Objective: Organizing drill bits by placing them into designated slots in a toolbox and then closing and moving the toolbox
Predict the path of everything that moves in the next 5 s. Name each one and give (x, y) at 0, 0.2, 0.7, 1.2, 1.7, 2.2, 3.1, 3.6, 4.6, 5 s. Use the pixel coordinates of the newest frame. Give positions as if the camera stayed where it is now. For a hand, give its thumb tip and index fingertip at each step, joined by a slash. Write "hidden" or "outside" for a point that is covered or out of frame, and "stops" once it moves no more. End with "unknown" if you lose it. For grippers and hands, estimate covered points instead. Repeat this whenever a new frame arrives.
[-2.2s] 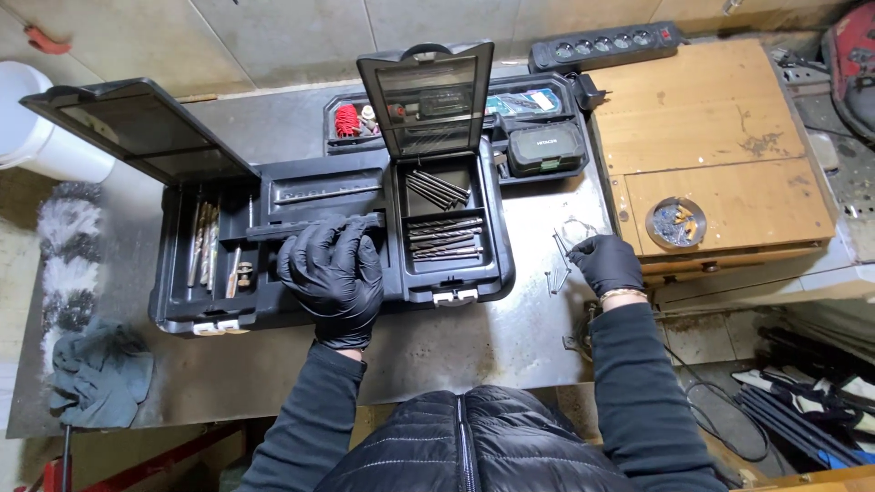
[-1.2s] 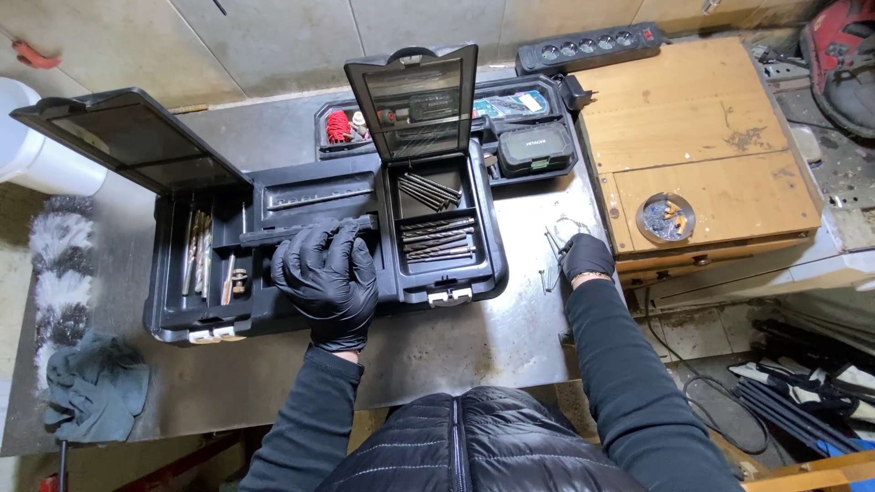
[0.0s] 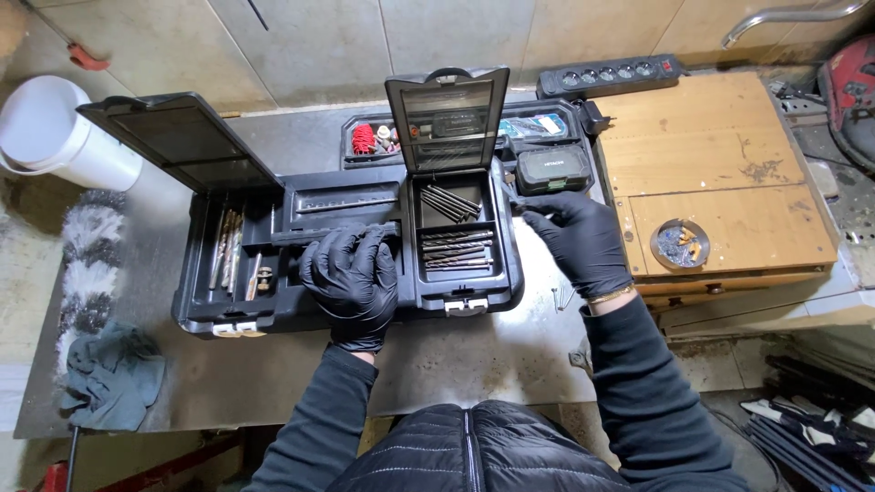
thin metal drill bit: (509, 202) (468, 195) (461, 194) (461, 194) (461, 198) hidden hidden hidden hidden hidden
thin metal drill bit: hidden hidden hidden hidden hidden hidden (570, 265) (571, 264) (535, 197) (456, 197)
right hand: (524, 215)/(524, 199) (496, 220)/(496, 204) (495, 195)/(487, 192) (507, 179)/(508, 182) (507, 180)/(509, 182) (496, 206)/(492, 196) (582, 269)/(579, 270) (577, 269)/(576, 272) (545, 212)/(545, 210) (473, 211)/(480, 199)

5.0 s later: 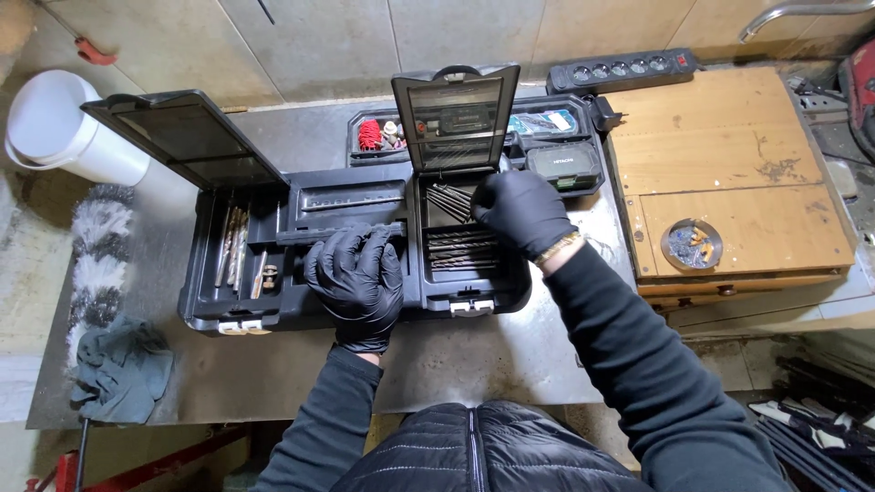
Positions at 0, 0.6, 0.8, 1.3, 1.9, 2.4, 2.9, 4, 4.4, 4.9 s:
short metal drill bit: (576, 297) (576, 297) (576, 297) (576, 297) (576, 297) (576, 297) (576, 297) (576, 297) (575, 297) (581, 223)
right hand: (480, 210)/(487, 197) (478, 188)/(480, 191) (470, 187)/(473, 192) (465, 180)/(472, 187) (483, 199)/(492, 187) (587, 235)/(586, 233) (601, 280)/(601, 286) (586, 285)/(597, 286) (587, 286)/(598, 285) (575, 230)/(582, 239)

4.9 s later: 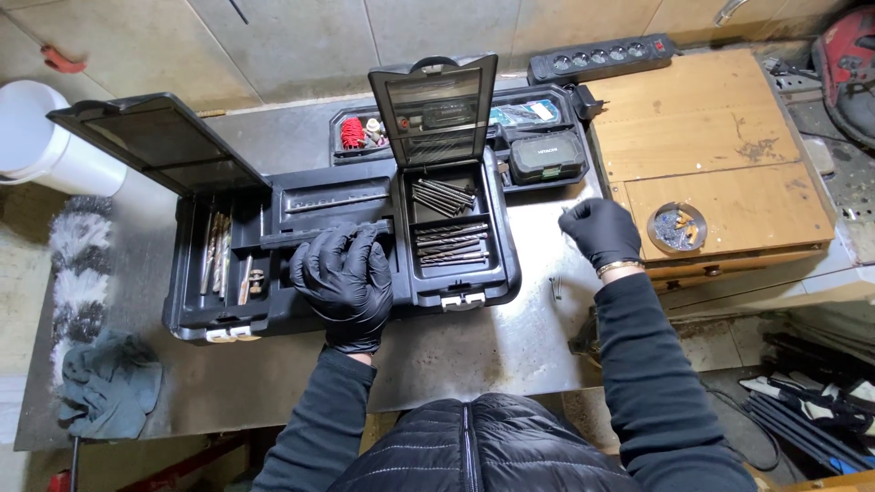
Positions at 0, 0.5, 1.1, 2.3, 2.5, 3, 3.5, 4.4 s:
short metal drill bit: (565, 210) (483, 175) hidden hidden hidden hidden hidden hidden
short metal drill bit: (559, 288) (559, 288) (559, 288) (559, 288) (559, 288) (559, 288) (558, 286) (563, 221)
right hand: (560, 217)/(567, 226) (487, 183)/(492, 175) (469, 161)/(491, 172) (514, 186)/(518, 175) (554, 209)/(557, 203) (564, 278)/(568, 281) (559, 284)/(576, 278) (564, 238)/(572, 240)

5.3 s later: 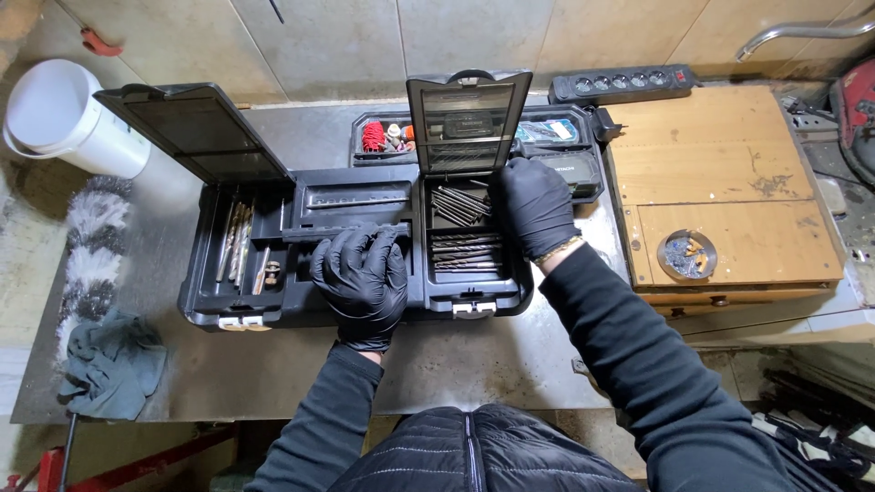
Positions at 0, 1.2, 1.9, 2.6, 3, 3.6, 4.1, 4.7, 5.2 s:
short metal drill bit: (561, 304) (561, 304) (561, 304) (560, 304) (561, 300) (532, 207) hidden hidden hidden
right hand: (513, 180)/(512, 177) (512, 182)/(507, 184) (577, 244)/(577, 240) (573, 301)/(575, 303) (573, 304)/(577, 305) (542, 221)/(543, 218) (483, 189)/(481, 198) (465, 186)/(470, 187) (463, 198)/(462, 189)

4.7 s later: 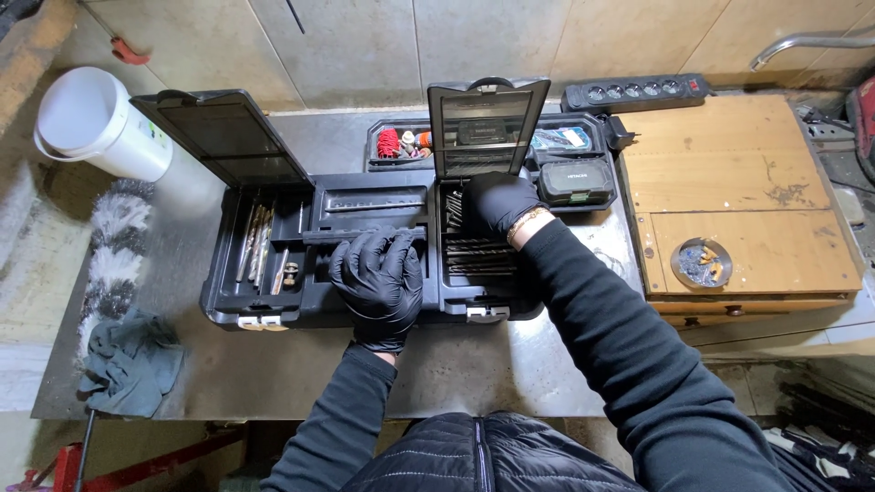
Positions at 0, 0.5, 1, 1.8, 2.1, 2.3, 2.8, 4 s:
translucent toolbox compartment lid: (485, 130) (485, 130) (485, 130) (481, 187) (483, 220) (484, 232) stops
left hand: (410, 241)/(412, 235) (413, 249)/(413, 234) (412, 256)/(413, 235) (412, 241)/(409, 239) (410, 251)/(414, 241) (417, 246)/(412, 242) (468, 324)/(464, 286) (449, 311)/(459, 289)
right hand: (479, 193)/(484, 194) (479, 203)/(478, 195) (544, 93)/(543, 59) (535, 186)/(527, 182) (535, 260)/(523, 249) (528, 286)/(517, 278) (517, 300)/(512, 292) (498, 312)/(499, 293)

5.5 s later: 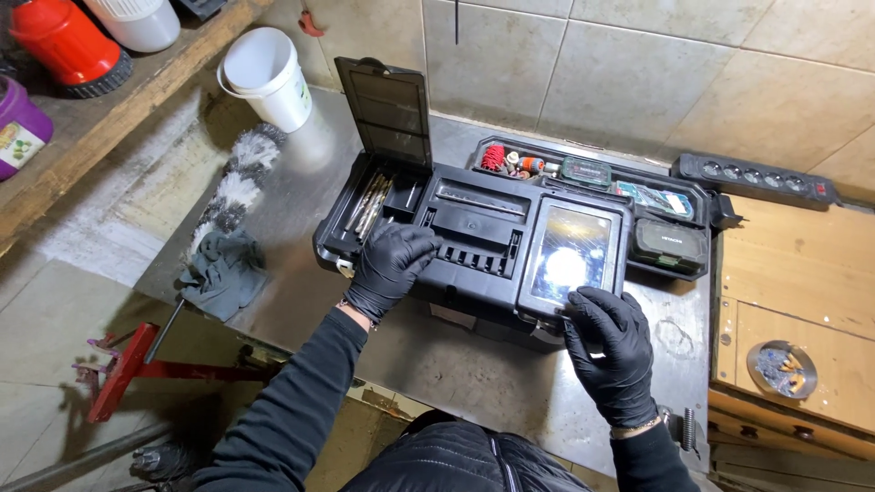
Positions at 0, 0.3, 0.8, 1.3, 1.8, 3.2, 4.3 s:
black plastic toolbox: (472, 243) (472, 243) (472, 243) (472, 243) (472, 243) (490, 252) (504, 254)
translucent toolbox compartment lid: (387, 113) (387, 113) (409, 139) (380, 203) (409, 209) (407, 219) (407, 219)
left hand: (434, 252)/(443, 240) (357, 134)/(337, 106) (366, 100)/(378, 99) (331, 228)/(341, 191) (351, 258)/(360, 226) (338, 224)/(350, 210) (381, 201)/(384, 204)
right hand: (570, 319)/(577, 296) (551, 313)/(563, 289) (512, 306)/(522, 286) (401, 285)/(405, 248) (402, 285)/(396, 254) (646, 343)/(685, 344) (662, 274)/(635, 283)

